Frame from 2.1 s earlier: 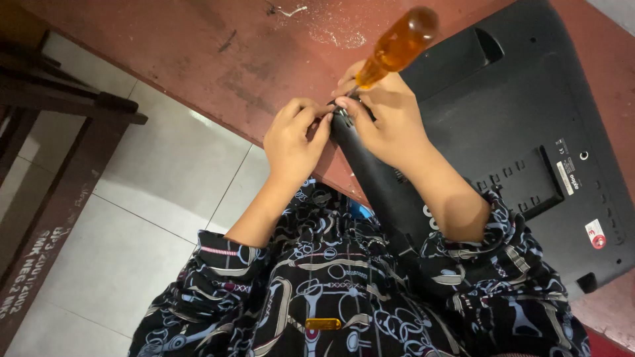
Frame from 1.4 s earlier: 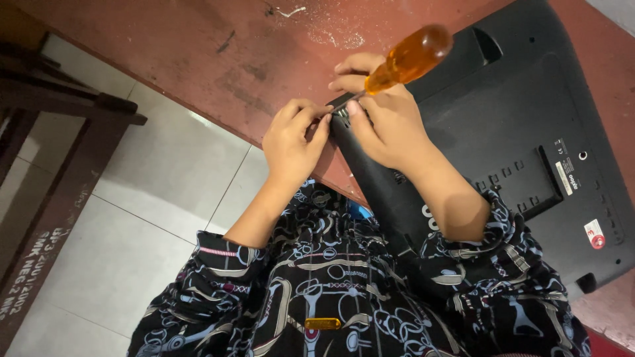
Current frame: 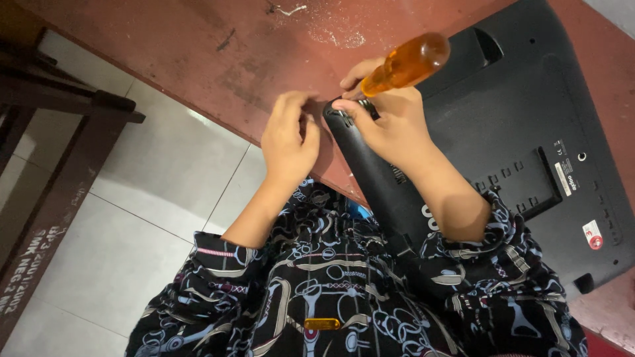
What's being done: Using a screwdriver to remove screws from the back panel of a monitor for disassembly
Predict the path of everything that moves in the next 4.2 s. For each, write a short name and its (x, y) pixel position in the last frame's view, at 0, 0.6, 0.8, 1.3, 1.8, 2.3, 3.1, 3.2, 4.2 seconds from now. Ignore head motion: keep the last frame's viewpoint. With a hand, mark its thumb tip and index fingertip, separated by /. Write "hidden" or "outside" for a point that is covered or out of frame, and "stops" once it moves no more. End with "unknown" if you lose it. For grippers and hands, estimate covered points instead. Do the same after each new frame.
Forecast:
orange-handled screwdriver: (388, 75) (380, 154) (361, 61) (375, 98) (392, 63) (398, 82) (413, 36) (418, 45) outside
black Axioo monitor: (495, 165) (495, 165) (495, 165) (495, 165) (495, 165) (495, 165) (495, 165) (495, 165) (512, 101)
left hand: (307, 118)/(316, 98) (330, 119)/(338, 110) (332, 113)/(334, 111) (334, 116)/(342, 108) (312, 120)/(326, 97) (299, 98)/(312, 91) (270, 8)/(275, 4) (266, 2)/outside (355, 4)/(353, 14)
right hand: (336, 100)/(347, 101) (346, 97)/(318, 87) (341, 111)/(317, 95) (419, 125)/(365, 73) (381, 80)/(408, 74) (416, 48)/(480, 68) (445, 35)/outside (431, 22)/outside (581, 216)/(545, 206)

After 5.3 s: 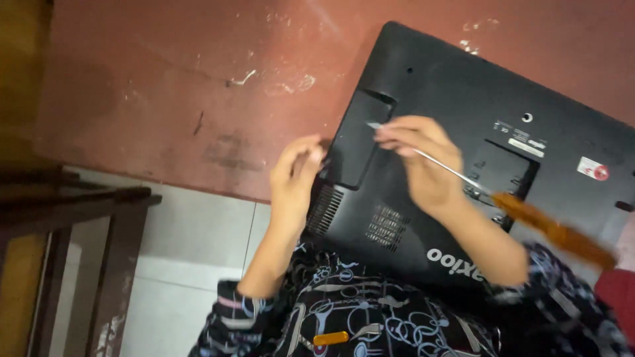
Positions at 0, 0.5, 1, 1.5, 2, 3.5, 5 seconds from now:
orange-handled screwdriver: (512, 206) (438, 126) (437, 122) (419, 79) (401, 92) (387, 75) (373, 101)
black Axioo monitor: (481, 171) (459, 157) stops
small black screw: hidden (313, 123) (316, 122) (337, 134) (336, 136) (334, 138) hidden
left hand: (318, 151)/(319, 148) (305, 120)/(310, 123) (312, 123)/(315, 125) (271, 127)/(283, 105) (276, 125)/(288, 105) (309, 143)/(314, 128) (336, 139)/(338, 132)
right hand: (401, 141)/(382, 137) (326, 115)/(319, 119) (337, 120)/(325, 124) (348, 118)/(344, 137) (343, 124)/(346, 140) (350, 125)/(338, 123) (333, 132)/(336, 138)

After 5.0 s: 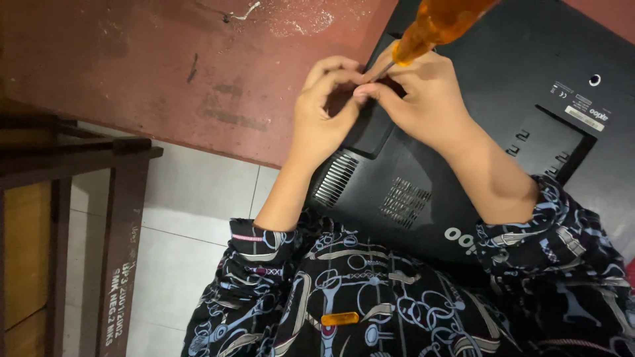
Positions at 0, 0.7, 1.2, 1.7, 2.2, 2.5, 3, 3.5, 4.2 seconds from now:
orange-handled screwdriver: (415, 43) (385, 32) (384, 55) (345, 26) (385, 25) (375, 41) (382, 26) (391, 30) (403, 36)
left hand: (360, 92)/(365, 83) (364, 92)/(363, 84) (362, 91)/(360, 90) (355, 90)/(358, 91) (363, 90)/(363, 89) (362, 90)/(349, 97) (361, 90)/(361, 89) (364, 91)/(362, 88) (363, 90)/(364, 82)
right hand: (359, 83)/(362, 90) (383, 75)/(371, 90) (359, 89)/(359, 90) (360, 81)/(360, 79) (371, 79)/(368, 78) (365, 88)/(353, 84) (359, 79)/(370, 79) (364, 77)/(364, 79) (374, 81)/(356, 83)

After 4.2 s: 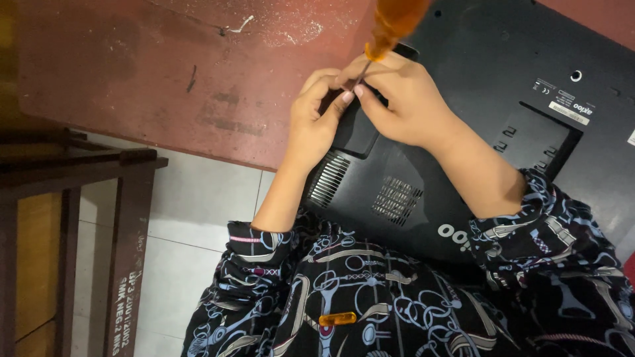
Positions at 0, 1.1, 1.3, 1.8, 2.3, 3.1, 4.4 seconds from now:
orange-handled screwdriver: (383, 40) (369, 40) (371, 40) (380, 35) (381, 38) (375, 38) (379, 24)
right hand: (359, 83)/(342, 86) (355, 79)/(348, 82) (355, 79)/(348, 82) (357, 77)/(351, 78) (357, 78)/(352, 80) stops

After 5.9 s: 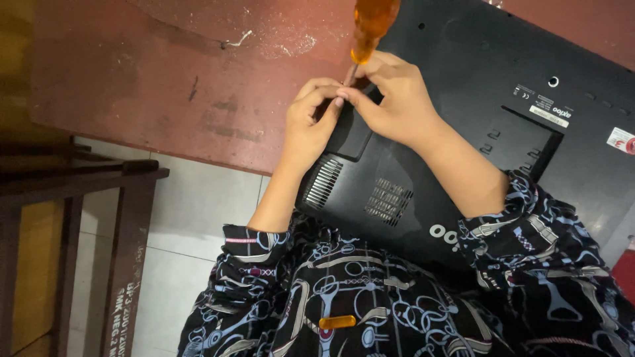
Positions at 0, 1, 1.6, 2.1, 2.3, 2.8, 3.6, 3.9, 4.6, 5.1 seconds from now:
orange-handled screwdriver: (364, 44) (340, 66) (364, 21) (366, 24) (370, 28) (361, 31) (370, 22) (365, 31) (367, 25) (371, 34)
left hand: (340, 99)/(346, 96) (347, 103)/(334, 101) (324, 92)/(338, 90) (317, 90)/(328, 84) (315, 89)/(327, 85) (318, 90)/(328, 85) (322, 92)/(330, 84) (322, 91)/(330, 85) (323, 91)/(333, 83) (337, 96)/(339, 83)
right hand: (339, 88)/(353, 89) (344, 93)/(351, 106) (347, 79)/(351, 82) (342, 83)/(354, 81) (340, 84)/(354, 85) (345, 81)/(344, 83) (358, 78)/(344, 78) (341, 83)/(349, 82) (338, 78)/(350, 90) (341, 87)/(349, 85)

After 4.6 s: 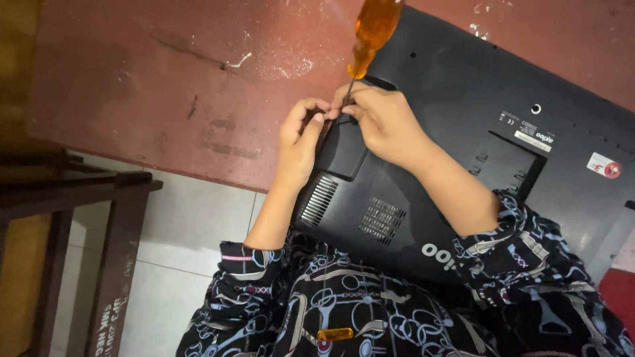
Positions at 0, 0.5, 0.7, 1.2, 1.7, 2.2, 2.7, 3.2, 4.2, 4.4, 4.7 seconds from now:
orange-handled screwdriver: (362, 57) (366, 63) (379, 55) (408, 85) (399, 77) (385, 72) (409, 20) (398, 56) (393, 54) (394, 53) (390, 56)
left hand: (320, 114)/(329, 106) (333, 119)/(335, 107) (344, 123)/(343, 113) (344, 122)/(349, 122) (338, 121)/(341, 117) (322, 112)/(329, 109) (317, 115)/(329, 108) (320, 118)/(334, 110) (320, 121)/(339, 117) stops
right hand: (335, 104)/(346, 115) (337, 111)/(345, 110) (339, 105)/(357, 113) (416, 74)/outside outside/(458, 12) (378, 48)/(400, 5) (451, 5)/outside (442, 18)/(423, 12) (438, 6)/(411, 5) outside/(419, 4) (433, 15)/(407, 11)

